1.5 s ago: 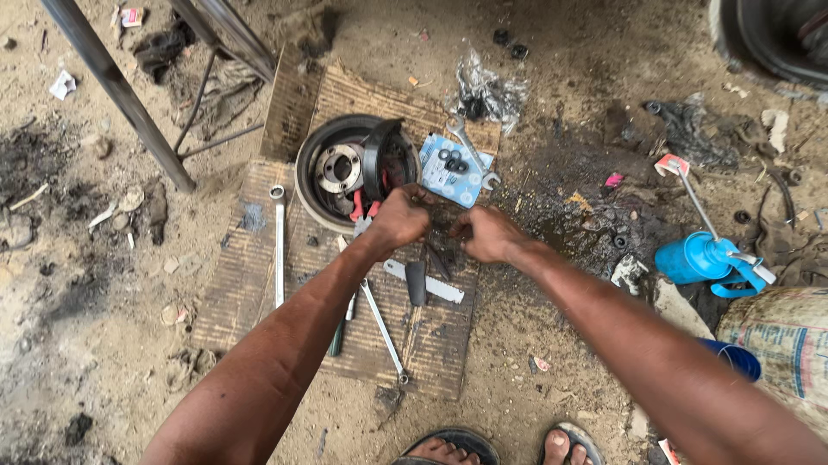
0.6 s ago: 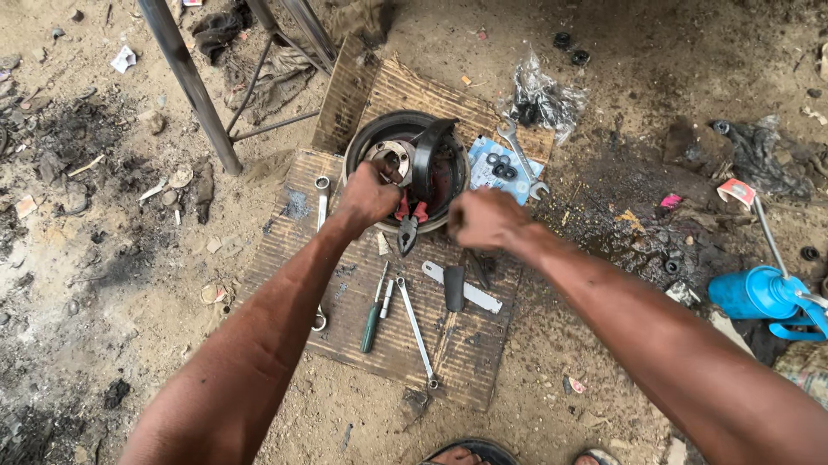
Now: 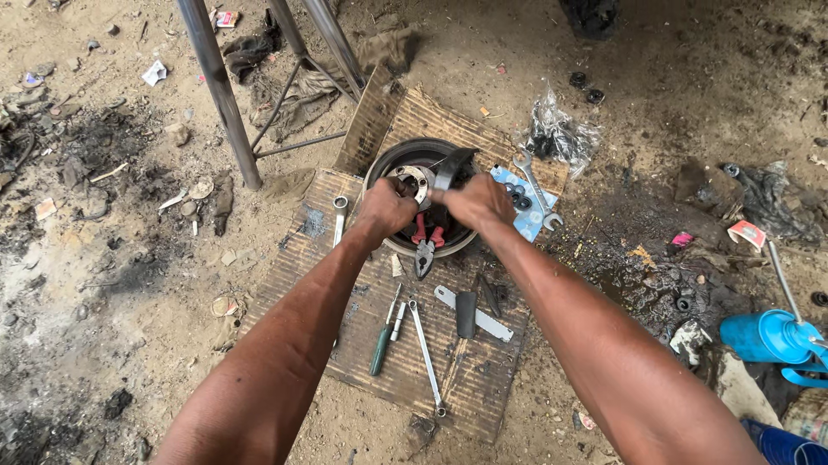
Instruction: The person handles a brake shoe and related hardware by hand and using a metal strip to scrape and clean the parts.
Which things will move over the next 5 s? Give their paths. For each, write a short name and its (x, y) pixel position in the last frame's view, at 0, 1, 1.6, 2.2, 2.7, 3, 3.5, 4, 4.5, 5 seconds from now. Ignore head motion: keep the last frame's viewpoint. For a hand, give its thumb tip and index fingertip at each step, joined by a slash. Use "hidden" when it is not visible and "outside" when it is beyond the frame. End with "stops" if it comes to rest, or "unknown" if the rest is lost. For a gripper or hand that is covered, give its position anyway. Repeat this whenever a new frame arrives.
black curved brake shoe: (452, 169) (475, 191) (484, 149) (611, 221) (683, 276) (714, 321) (710, 318) (712, 318) (714, 306) (716, 303)
grimy curved brake shoe: hidden hidden (415, 150) (520, 222) (594, 261) (620, 281) (625, 291) (629, 290) (628, 278) (626, 267)
greasy brake lever linkage: hidden hidden (448, 140) (566, 190) (645, 236) (670, 262) (673, 263) (677, 266) (674, 261) (666, 260)
small metal cylinder piece: (409, 186) (370, 329) (370, 329) (370, 329) (370, 329) (370, 329) (370, 329) hidden hidden hidden
left hand: (408, 205)/(411, 200) (362, 244)/(358, 246) (436, 181)/(398, 141) (534, 180)/(531, 195) (614, 210)/(612, 213) (635, 230)/(635, 235) (638, 238)/(640, 255) (641, 251)/(636, 266) (627, 259)/(627, 265) (621, 247)/(621, 247)
right hand: (432, 197)/(465, 210) (477, 173)/(482, 175) (480, 165)/(482, 166) (618, 220)/(597, 212) (683, 275)/(675, 272) (713, 306)/(704, 303) (708, 314)/(696, 301) (705, 314)/(696, 305) (698, 305)/(690, 297) (700, 303)/(700, 298)

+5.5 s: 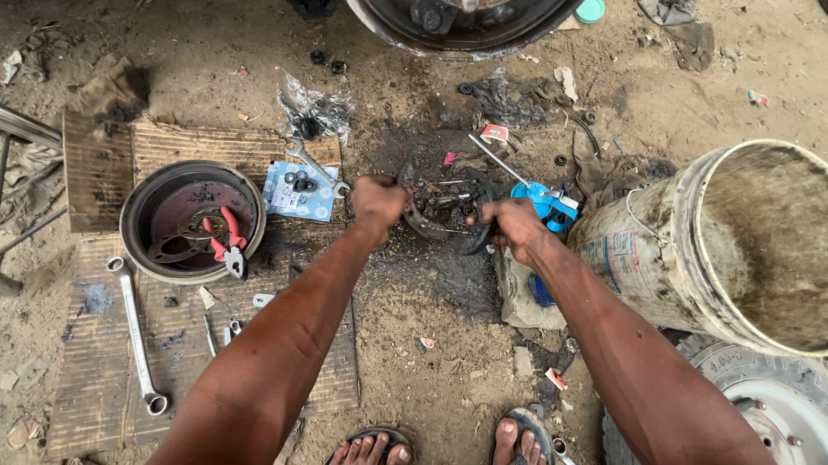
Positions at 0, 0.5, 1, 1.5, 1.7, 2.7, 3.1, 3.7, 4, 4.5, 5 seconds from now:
black curved brake shoe: (484, 220) (481, 223) (485, 232) (491, 237) (492, 237) (480, 230) (475, 221) (468, 199) (463, 195) (469, 198) (471, 200)
grimy curved brake shoe: (414, 213) (402, 208) (399, 270) stops
greasy brake lever linkage: (446, 199) (444, 197) (447, 214) (445, 230) (446, 227) (442, 230) (446, 220) (437, 219) (447, 210) (443, 215) (429, 226)
left hand: (406, 195)/(405, 191) (394, 189)/(399, 194) (397, 225)/(397, 213) (422, 216)/(426, 211) (415, 214)/(420, 214) (440, 221)/(442, 232) (443, 222)/(427, 214) (444, 216)/(439, 222) (459, 226)/(458, 222) (448, 214)/(443, 219) (443, 209)/(442, 213)
right hand: (485, 220)/(479, 213) (485, 219)/(480, 210) (491, 231)/(488, 224) (494, 235)/(492, 228) (496, 235)/(489, 231) (481, 228)/(485, 226) (465, 230)/(469, 217) (468, 223)/(471, 194) (469, 218)/(467, 192) (471, 222)/(476, 194) (472, 215)/(473, 191)

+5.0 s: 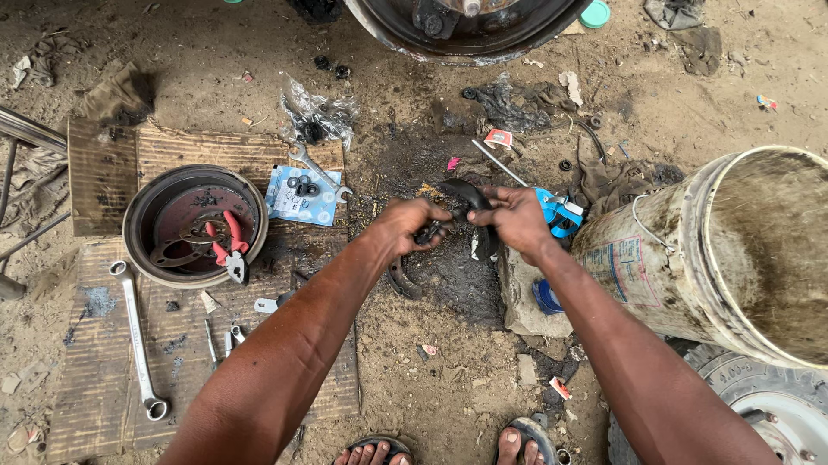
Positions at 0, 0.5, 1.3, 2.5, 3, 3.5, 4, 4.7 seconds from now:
black curved brake shoe: (474, 205) (475, 211) (467, 203) (472, 206) (468, 201) (464, 198) (479, 218) (480, 239)
greasy brake lever linkage: (431, 231) (434, 225) (438, 220) (438, 220) (434, 219) (427, 216) (433, 212) (439, 213)
left hand: (445, 214)/(444, 218) (445, 210)/(445, 215) (442, 213)/(441, 215) (450, 208)/(452, 208) (448, 210)/(440, 208) (446, 208)/(442, 206) (418, 223)/(412, 217) (442, 225)/(435, 209)
right hand: (474, 221)/(476, 196) (474, 221)/(474, 201) (468, 222)/(470, 201) (480, 217)/(483, 205) (466, 224)/(473, 197) (468, 224)/(475, 194) (481, 216)/(480, 206) (480, 230)/(483, 228)

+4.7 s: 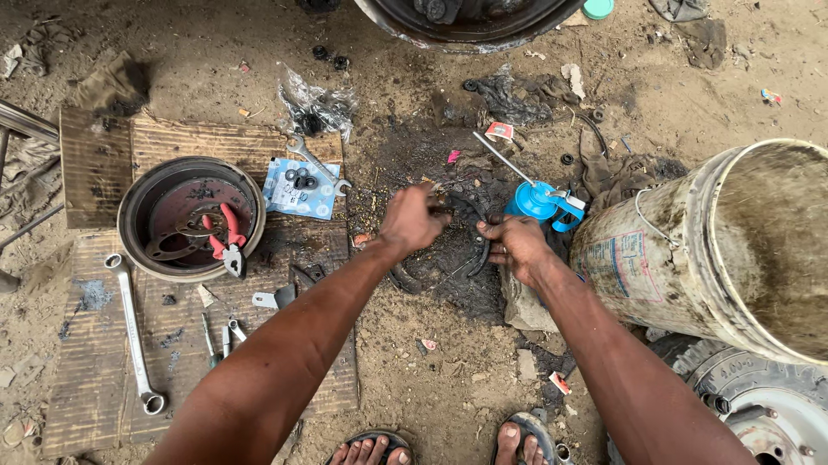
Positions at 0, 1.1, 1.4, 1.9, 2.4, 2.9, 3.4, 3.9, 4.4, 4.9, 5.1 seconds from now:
black curved brake shoe: (480, 232) (482, 219) (489, 207) (485, 208) (479, 226) (485, 256) stops
greasy brake lever linkage: (439, 207) (431, 222) (426, 230) (427, 227) (409, 239) (405, 239) (412, 235) (418, 231) (398, 240) stops
flat metal strip: (264, 300) (264, 300) (264, 300) (264, 300) (264, 300) (264, 300) (264, 300) (264, 300) (264, 300) (296, 285) (308, 279)
left hand: (441, 219)/(435, 202) (430, 217)/(431, 201) (439, 218)/(438, 223) (426, 233)/(431, 228) (402, 230)/(394, 211) (383, 219)/(386, 214) (415, 248)/(420, 209) (414, 238)/(410, 217) (330, 247)/(342, 247) (336, 304)/(334, 294) (350, 263)/(338, 264)
right hand: (480, 224)/(483, 221) (483, 210)/(485, 214) (489, 201)/(489, 204) (485, 203)/(486, 207) (478, 230)/(490, 225) (493, 216)/(489, 206) (446, 218)/(441, 229) (435, 225)/(433, 236) (452, 251)/(435, 237) (425, 257)/(420, 247) (430, 255)/(427, 246)

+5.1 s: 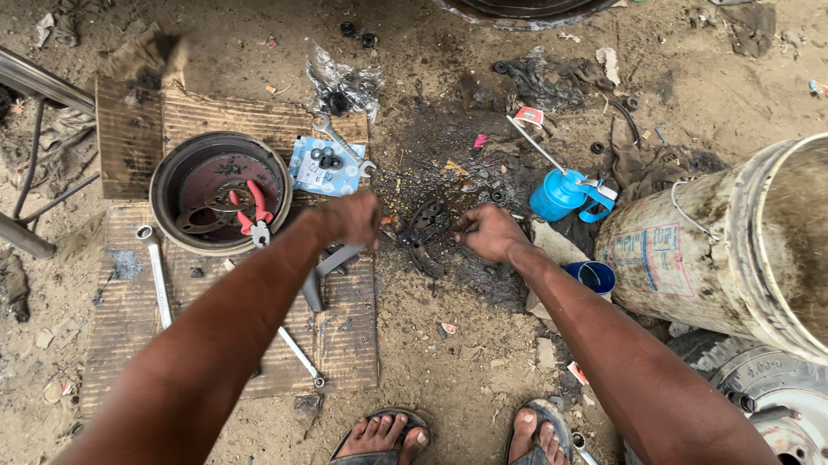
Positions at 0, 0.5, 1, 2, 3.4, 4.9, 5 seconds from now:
greasy brake lever linkage: (423, 225) (423, 225) (431, 220) (448, 211) (459, 236) (486, 208) (495, 194)
flat metal strip: (339, 258) (475, 191) (516, 192) (502, 196) (528, 167) (562, 148) (580, 141)
left hand: (379, 245)/(367, 245) (436, 177)/(436, 184) (429, 207)/(398, 223) (449, 194)/(448, 204) (486, 200)/(494, 208) (508, 155)/(518, 166) (513, 155)/(526, 163)
right hand: (458, 241)/(455, 232) (490, 184)/(486, 171) (495, 194)/(491, 198) (486, 209)/(484, 204) (506, 183)/(503, 175) (520, 172)/(516, 168) (525, 168)/(522, 165)

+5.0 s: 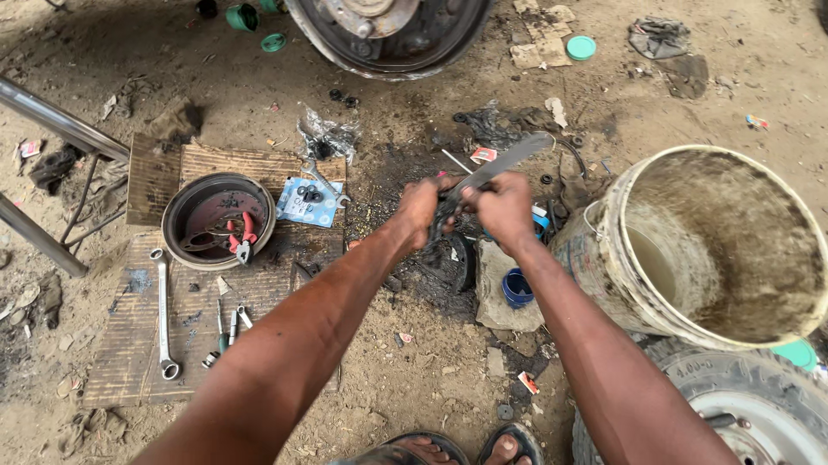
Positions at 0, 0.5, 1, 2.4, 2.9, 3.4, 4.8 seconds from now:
flat metal strip: (498, 165) (494, 188) (496, 183) (492, 175) (481, 177) (462, 188) (459, 192)
left hand: (451, 182)/(465, 188) (447, 185)/(466, 180) (443, 179)/(453, 183) (437, 184)/(458, 181) (435, 180)/(448, 182) (431, 173)/(444, 177) (399, 159)/(425, 180)
right hand: (464, 193)/(461, 190) (464, 208)/(461, 204) (456, 207)/(453, 199) (453, 203)/(447, 195) (447, 206)/(443, 201) (442, 216)/(436, 208) (443, 219)/(435, 216)

